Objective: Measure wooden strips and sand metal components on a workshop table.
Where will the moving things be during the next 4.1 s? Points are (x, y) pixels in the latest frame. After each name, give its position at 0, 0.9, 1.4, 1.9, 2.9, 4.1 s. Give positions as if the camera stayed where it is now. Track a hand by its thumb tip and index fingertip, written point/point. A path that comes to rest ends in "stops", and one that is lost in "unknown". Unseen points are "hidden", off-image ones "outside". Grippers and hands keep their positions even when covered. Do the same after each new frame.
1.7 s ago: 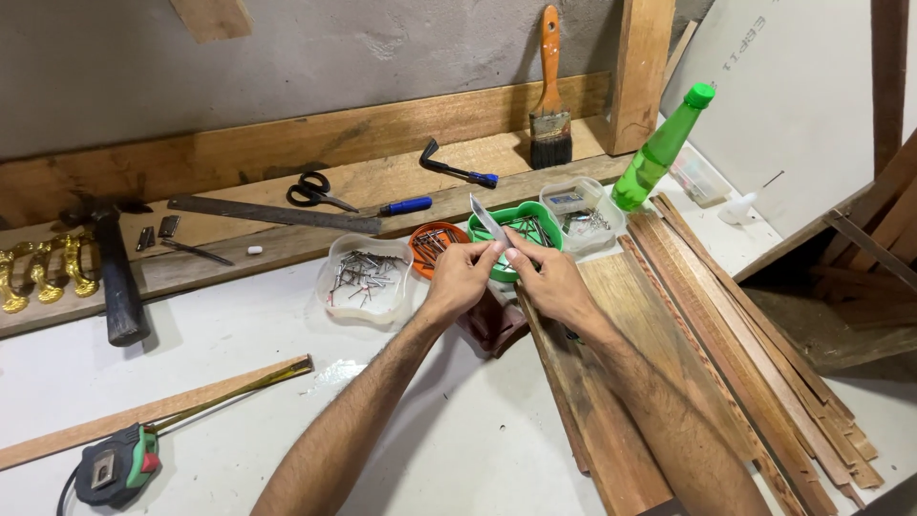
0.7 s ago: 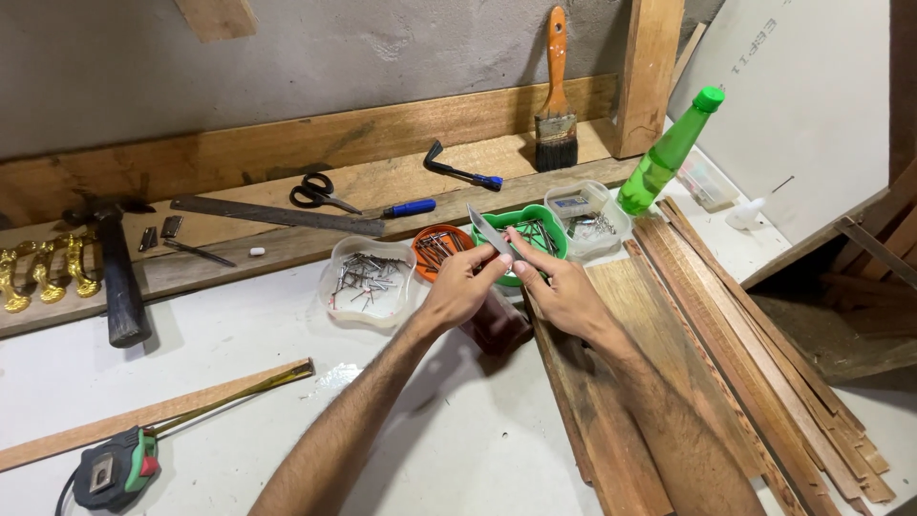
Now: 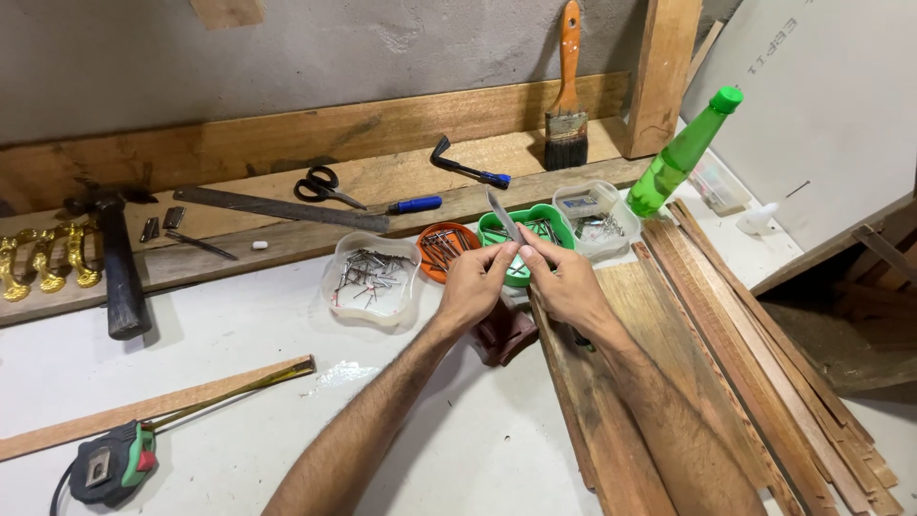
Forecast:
knife with black and green handle: (527, 254) (514, 260) (544, 254) (543, 251) (554, 241) (550, 241)
left hand: (514, 248)/(517, 245) (503, 252)/(497, 267) (518, 240)/(521, 240) (528, 238)/(537, 233) (539, 231)/(541, 234) (541, 232)/(540, 251)
right hand: (523, 251)/(521, 224) (516, 267)/(512, 234) (543, 244)/(530, 222) (541, 252)/(536, 220) (547, 235)/(549, 210) (553, 242)/(543, 217)

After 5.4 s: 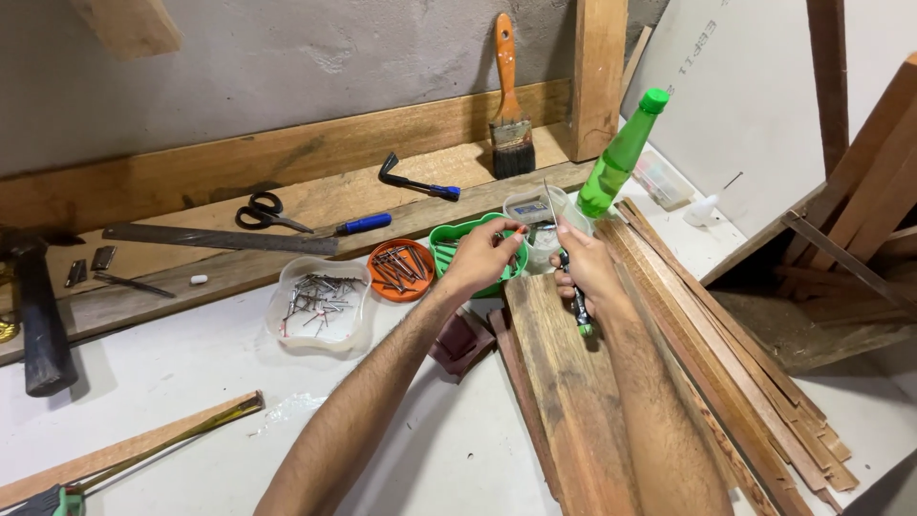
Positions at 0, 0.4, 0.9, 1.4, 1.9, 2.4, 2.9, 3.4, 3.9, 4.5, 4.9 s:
knife with black and green handle: (562, 252) (517, 254) (446, 290) (441, 282) (450, 286) (452, 285) (458, 276) (444, 297) (447, 289) (453, 296) (460, 292)
left hand: (522, 236)/(524, 230) (504, 244)/(513, 247) (429, 283)/(426, 306) (431, 279)/(437, 300) (429, 274)/(440, 269) (439, 279)/(428, 302) (443, 274)/(449, 280) (430, 277)/(444, 269) (433, 285)/(437, 295) (427, 291)/(443, 276) (435, 299)/(437, 306)
right hand: (562, 229)/(559, 210) (518, 253)/(513, 225) (443, 294)/(431, 258) (439, 283)/(435, 256) (448, 288)/(441, 249) (452, 290)/(443, 250) (456, 279)/(454, 249) (441, 297)/(436, 251) (446, 294)/(439, 261) (444, 307)/(445, 251) (447, 298)/(480, 288)

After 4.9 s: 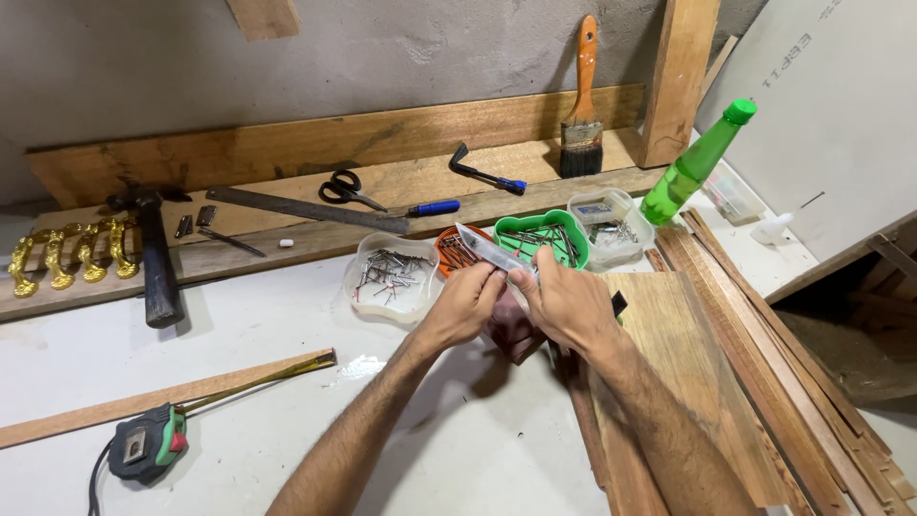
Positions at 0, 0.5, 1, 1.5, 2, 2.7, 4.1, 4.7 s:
knife with black and green handle: (526, 271) (509, 280) (509, 274) (508, 271) (550, 247) (492, 277) (477, 276) (492, 272)
left hand: (501, 275)/(501, 282) (490, 288)/(496, 302) (493, 282)/(490, 307) (484, 268)/(493, 300) (455, 263)/(486, 290) (472, 274)/(487, 271) (447, 279)/(459, 284) (468, 266)/(479, 285)
right hand: (514, 275)/(545, 270) (495, 289)/(531, 285) (492, 282)/(525, 271) (495, 275)/(525, 268) (533, 254)/(565, 270) (480, 281)/(508, 280) (464, 281)/(492, 278) (478, 278)/(510, 277)

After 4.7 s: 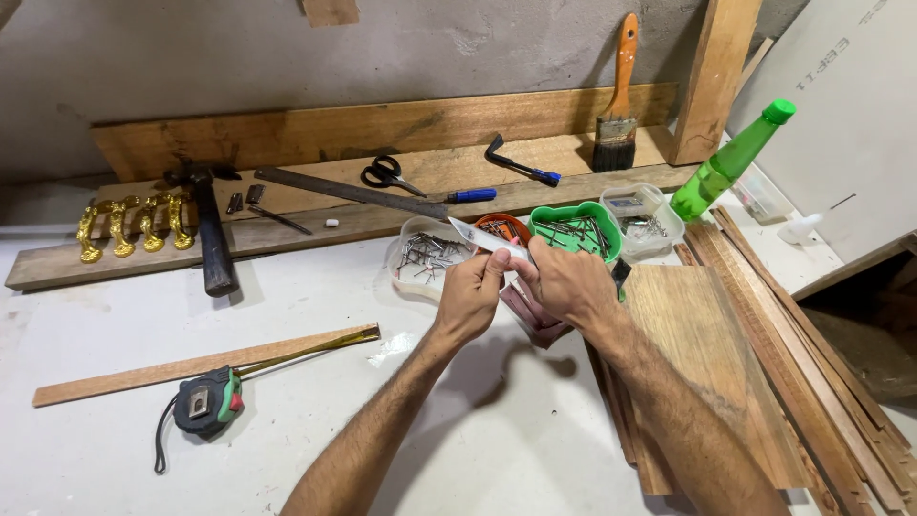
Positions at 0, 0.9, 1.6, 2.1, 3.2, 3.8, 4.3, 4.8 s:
knife with black and green handle: (526, 258) (577, 250) (647, 231) (666, 224) (649, 235) (665, 223) (652, 235) (650, 234)
left hand: (504, 250)/(512, 270) (558, 252)/(552, 271) (637, 221)/(625, 251) (643, 207)/(639, 242) (639, 229)/(622, 262) (638, 222)/(630, 254) (637, 228)/(646, 223) (633, 229)/(611, 262)
right hand: (512, 263)/(542, 264) (568, 251)/(592, 257) (646, 231)/(659, 243) (670, 221)/(672, 239) (645, 237)/(657, 242) (659, 226)/(670, 241) (648, 233)/(664, 243) (646, 233)/(661, 241)

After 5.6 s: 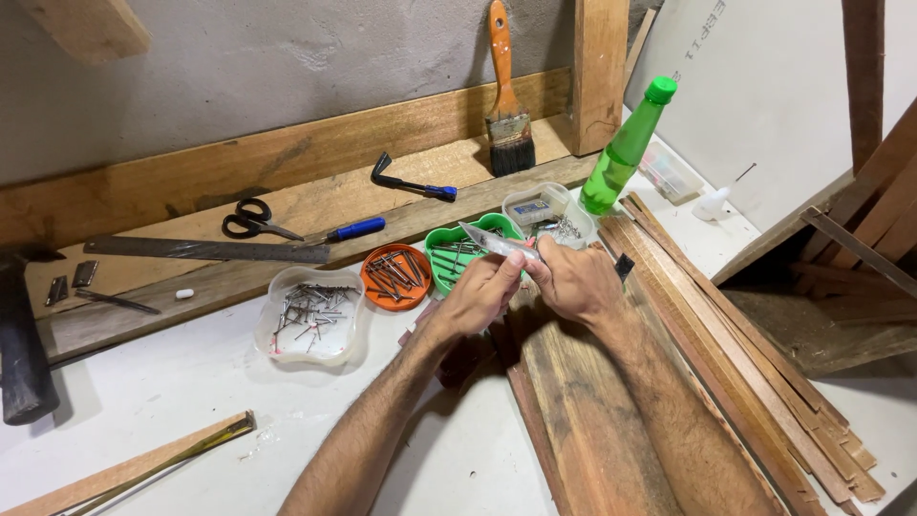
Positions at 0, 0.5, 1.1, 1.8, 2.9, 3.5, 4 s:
knife with black and green handle: (533, 257) (528, 242) (540, 243) (533, 254) (548, 225) (507, 267) (507, 262)
left hand: (516, 253)/(513, 288) (518, 237)/(525, 278) (516, 244)/(530, 245) (512, 269)/(501, 286) (522, 235)/(531, 265) (486, 269)/(493, 286) (485, 257)/(479, 307)
right hand: (524, 258)/(545, 257) (524, 246)/(545, 251) (536, 241)/(558, 248) (522, 257)/(547, 257) (542, 229)/(554, 242) (494, 271)/(519, 270) (495, 270)/(520, 269)

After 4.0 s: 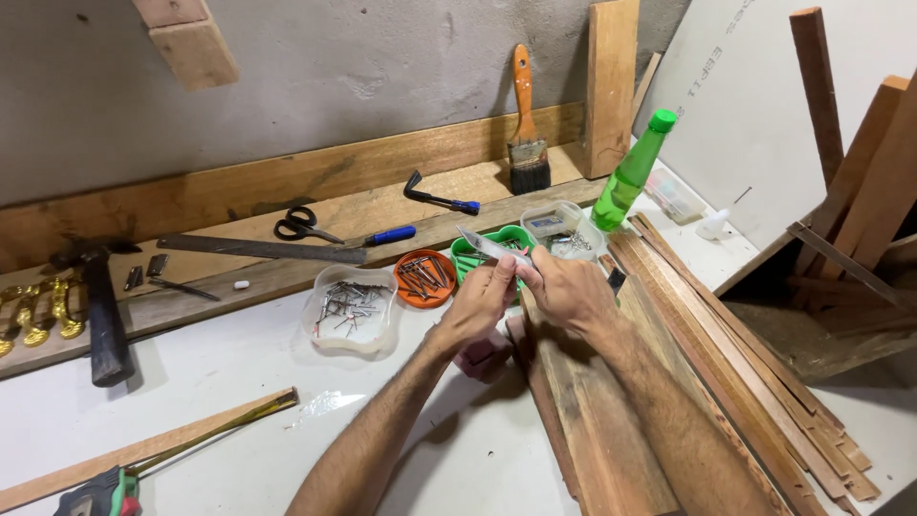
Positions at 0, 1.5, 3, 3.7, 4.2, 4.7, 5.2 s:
knife with black and green handle: (527, 264) (558, 250) (582, 230) (558, 249) (552, 245) (580, 232) (566, 242)
left hand: (509, 258)/(502, 303) (548, 247)/(554, 259) (545, 231)/(553, 257) (542, 248)/(554, 244) (541, 232)/(543, 246) (549, 231)/(561, 243) (545, 238)/(548, 242)
right hand: (517, 269)/(538, 271) (551, 250)/(572, 253) (582, 224)/(583, 244) (552, 250)/(572, 253) (548, 245)/(570, 254) (572, 230)/(587, 250) (565, 238)/(576, 253)

